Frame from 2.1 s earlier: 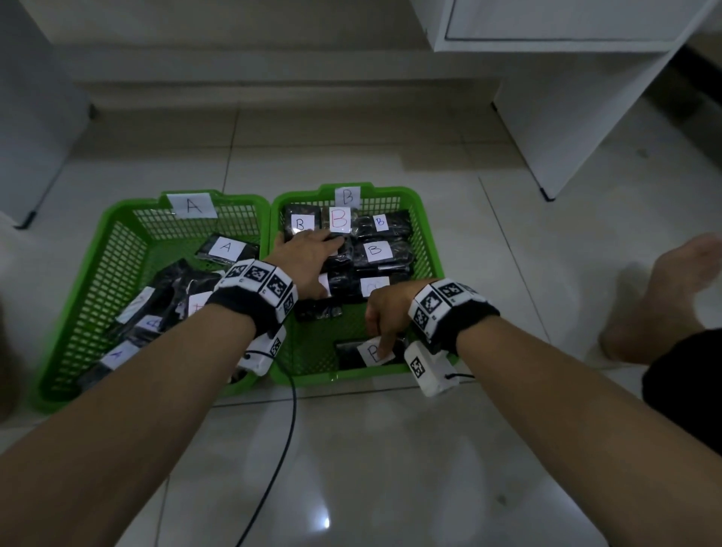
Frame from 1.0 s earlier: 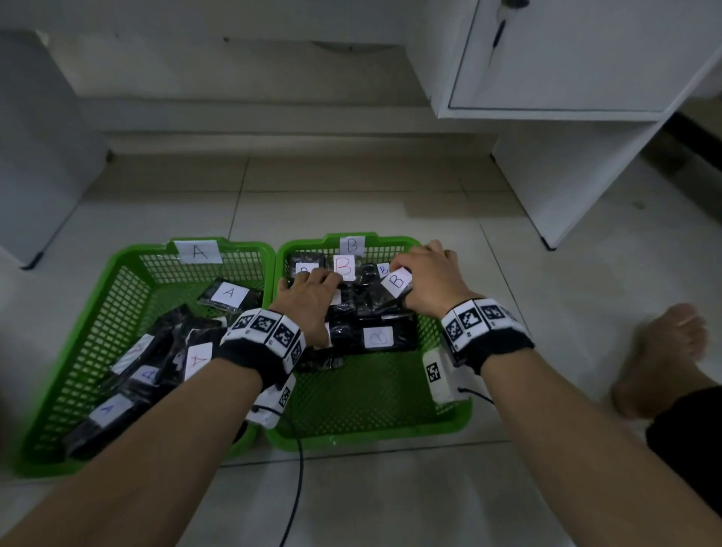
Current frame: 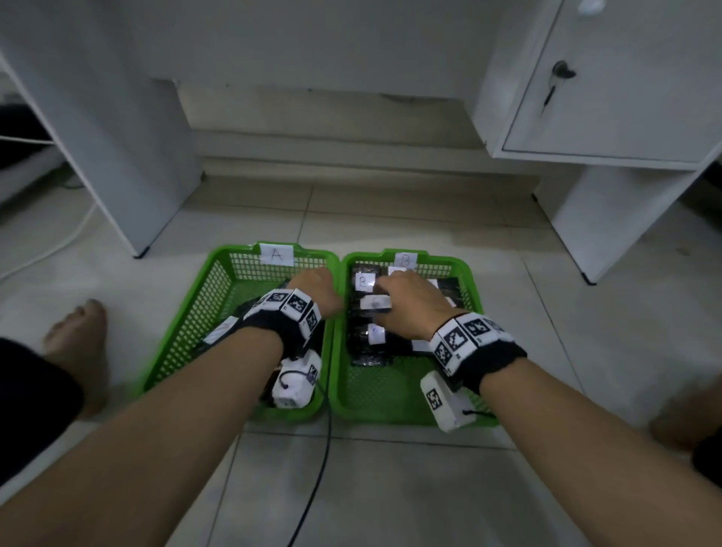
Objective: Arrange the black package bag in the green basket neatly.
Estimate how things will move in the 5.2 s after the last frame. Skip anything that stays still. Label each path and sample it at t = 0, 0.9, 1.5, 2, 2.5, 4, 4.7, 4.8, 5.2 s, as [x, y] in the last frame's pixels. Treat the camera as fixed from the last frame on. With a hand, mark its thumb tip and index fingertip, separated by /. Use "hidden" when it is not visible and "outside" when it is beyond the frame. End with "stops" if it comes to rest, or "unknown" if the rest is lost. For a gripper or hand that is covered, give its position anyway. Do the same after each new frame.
black package with A label: [298, 293] [298, 293] [284, 291] [289, 292] [284, 284] [278, 283] [255, 268] stops
left hand: [339, 298]/[324, 286] [300, 258]/[303, 267] [217, 287]/[236, 288] [276, 283]/[274, 287] [270, 277]/[273, 283] [239, 266]/[255, 272] [243, 286]/[261, 286] [250, 293]/[262, 297] [265, 311]/[265, 308]
right hand: [374, 318]/[379, 301] [316, 284]/[325, 281] [286, 297]/[291, 293] [294, 298]/[299, 284] [292, 289]/[302, 279] [281, 274]/[287, 270] [259, 308]/[271, 304] [258, 324]/[274, 311] [266, 327]/[275, 313]

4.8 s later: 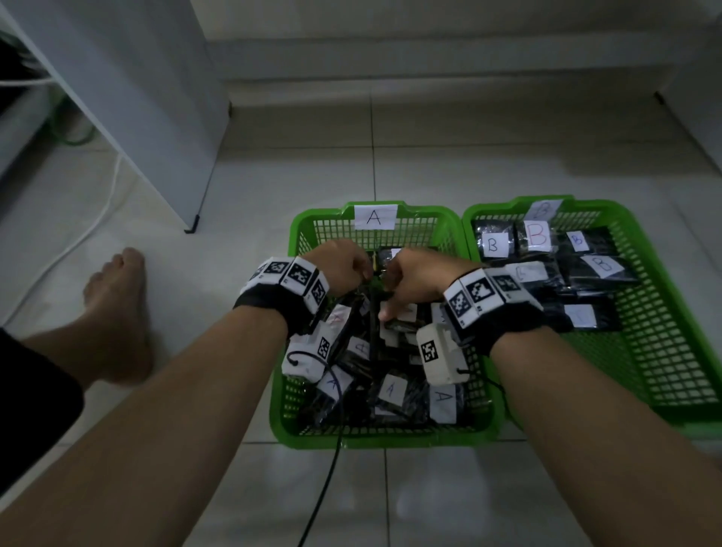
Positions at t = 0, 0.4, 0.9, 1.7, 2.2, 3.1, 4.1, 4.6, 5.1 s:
black package with long A label: hidden hidden [395, 255] [426, 231] [427, 233] [408, 282] [406, 288] stops
black package with small A label: hidden hidden hidden [457, 333] [457, 333] [457, 333] [435, 275] [429, 258] [416, 230]
left hand: [359, 276]/[371, 277] [385, 298]/[381, 292] [367, 236]/[368, 250] [415, 324]/[422, 297] [418, 336]/[434, 315] [374, 297]/[374, 279] [366, 291]/[385, 297] [362, 300]/[358, 306] [368, 290]/[374, 297]
right hand: [384, 317]/[392, 295] [402, 324]/[402, 301] [401, 262]/[403, 264] [439, 237]/[436, 234] [444, 245]/[436, 232] [431, 260]/[421, 261] [409, 329]/[434, 312] [408, 262]/[417, 253] [406, 256]/[410, 232]

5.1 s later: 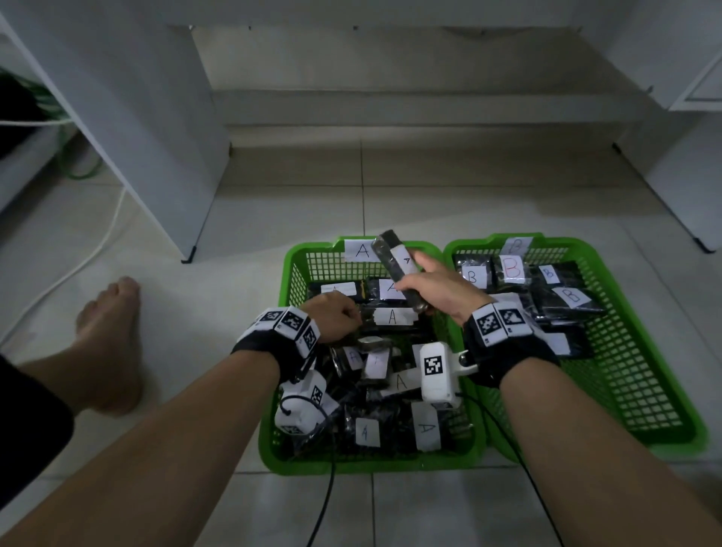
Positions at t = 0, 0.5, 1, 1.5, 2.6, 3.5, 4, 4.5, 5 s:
black package with small A label: [400, 263] [387, 263] [381, 277] [387, 276] stops
black package with A label: [400, 381] [400, 381] [400, 381] [400, 381] [380, 293] [337, 307] [340, 307] [338, 311] [338, 313]
left hand: [357, 319]/[362, 325] [349, 288]/[362, 277] [351, 288]/[360, 285] [364, 357]/[359, 337] [370, 317]/[374, 277] [313, 302]/[318, 287] [314, 309]/[321, 294] [314, 323]/[319, 301] [307, 333]/[313, 323]
right hand: [392, 287]/[396, 264] [407, 280]/[402, 268] [399, 294]/[394, 283] [424, 382]/[411, 354] [391, 304]/[401, 290] [385, 327]/[390, 306] [383, 332]/[389, 306] [383, 333]/[390, 306] [394, 332]/[393, 319]

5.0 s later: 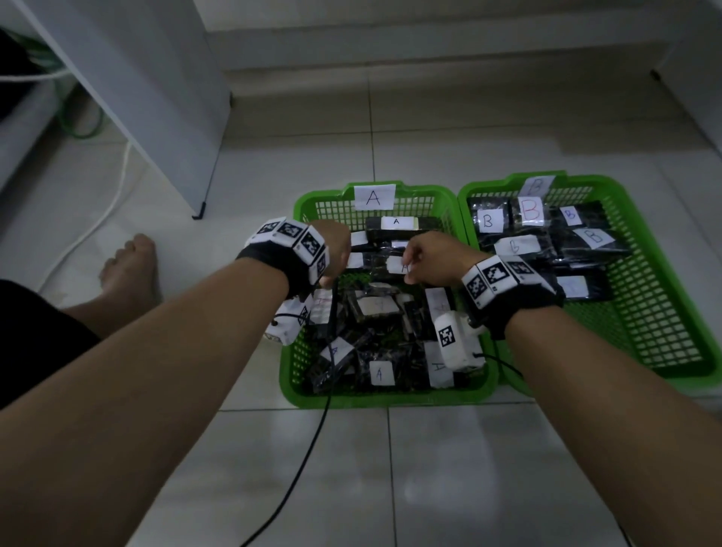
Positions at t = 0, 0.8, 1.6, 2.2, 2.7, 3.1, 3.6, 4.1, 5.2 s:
black package with red A label: [322, 306] [321, 255] [368, 228] [415, 217] [413, 243] [413, 245] [409, 252] stops
left hand: [320, 282]/[325, 273] [320, 234]/[319, 227] [341, 213]/[347, 215] [359, 249]/[374, 246] [352, 257]/[368, 262] [354, 271]/[354, 278] [359, 271]/[357, 266] [385, 275]/[390, 276] [374, 248]/[379, 201]
right hand: [407, 279]/[406, 266] [410, 280]/[394, 265] [379, 252]/[379, 222] [420, 248]/[425, 219] [421, 270]/[424, 243] [420, 272]/[426, 245] [416, 273]/[420, 248] [448, 302]/[417, 277] [402, 253]/[412, 211]

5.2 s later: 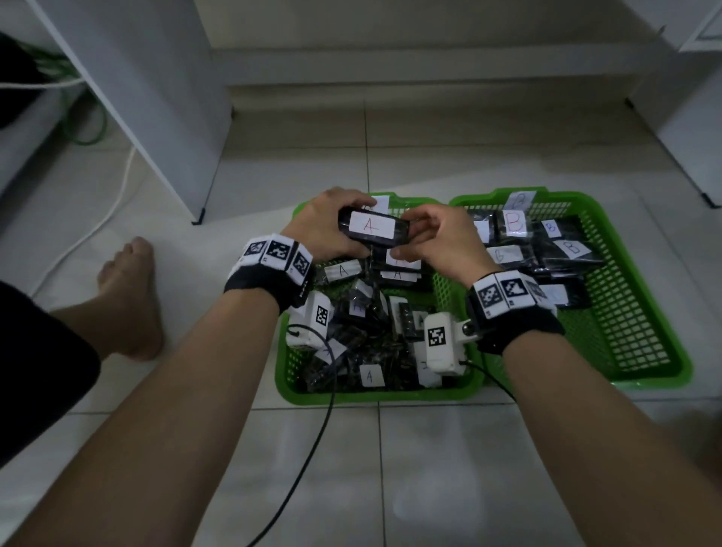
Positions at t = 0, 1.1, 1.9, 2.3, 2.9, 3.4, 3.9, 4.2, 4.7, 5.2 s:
black package with A label: [371, 226] [360, 253] [353, 268] [350, 271] [353, 267] [348, 268] stops
slim black package with white label: hidden hidden [401, 261] [401, 257] [397, 256] [377, 234] [390, 233] [383, 241] [401, 214] [389, 240]
left hand: [368, 254]/[373, 211] [350, 275]/[352, 253] [340, 276]/[342, 262] [329, 281]/[342, 264] [346, 268]/[347, 261] [349, 269]/[366, 268] [354, 239]/[364, 239] [354, 240]/[368, 241] [359, 246]/[376, 247] [358, 259]/[361, 260]
right hand: [393, 259]/[404, 221] [412, 297]/[411, 287] [396, 283]/[411, 274] [397, 278]/[408, 270] [391, 271]/[406, 263] [380, 250]/[388, 259] [390, 241]/[398, 258] [383, 249]/[397, 264] [401, 227]/[418, 236] [390, 246]/[409, 248]

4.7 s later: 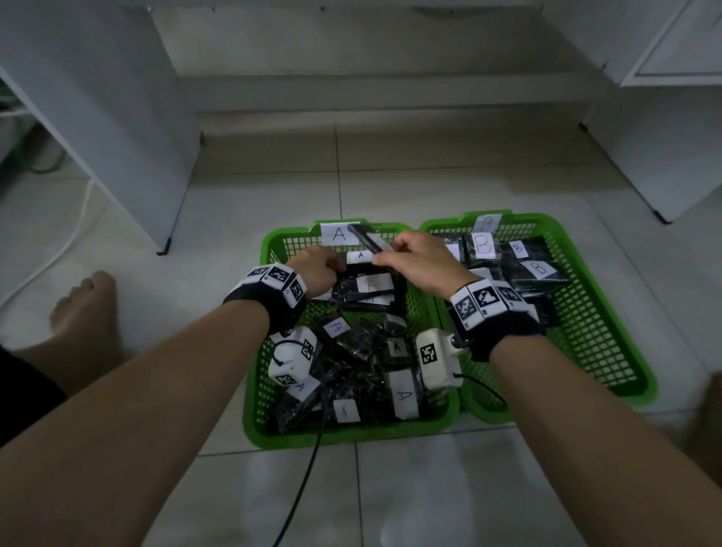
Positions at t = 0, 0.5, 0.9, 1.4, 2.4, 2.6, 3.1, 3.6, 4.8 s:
slim black package with white label: [371, 240] [362, 265] [363, 273] [370, 279] [298, 262] [298, 268] [312, 272] hidden hidden
black package with blue A label: [336, 327] [336, 327] [338, 336] [303, 264] [248, 230] [248, 230] [243, 231] [249, 231] [313, 265]
left hand: [330, 274]/[348, 274] [330, 287]/[334, 287] [329, 337]/[323, 318] [295, 261]/[283, 263] [246, 246]/[249, 244] [248, 246]/[250, 243] [247, 247]/[247, 242] [250, 247]/[251, 242] [300, 267]/[295, 264]
right hand: [371, 254]/[389, 262] [361, 273]/[382, 273] [360, 288]/[380, 290] [365, 301]/[377, 285] [317, 275]/[308, 257] [318, 277]/[313, 266] [315, 280]/[306, 256] [284, 302]/[286, 290] [378, 275]/[374, 286]

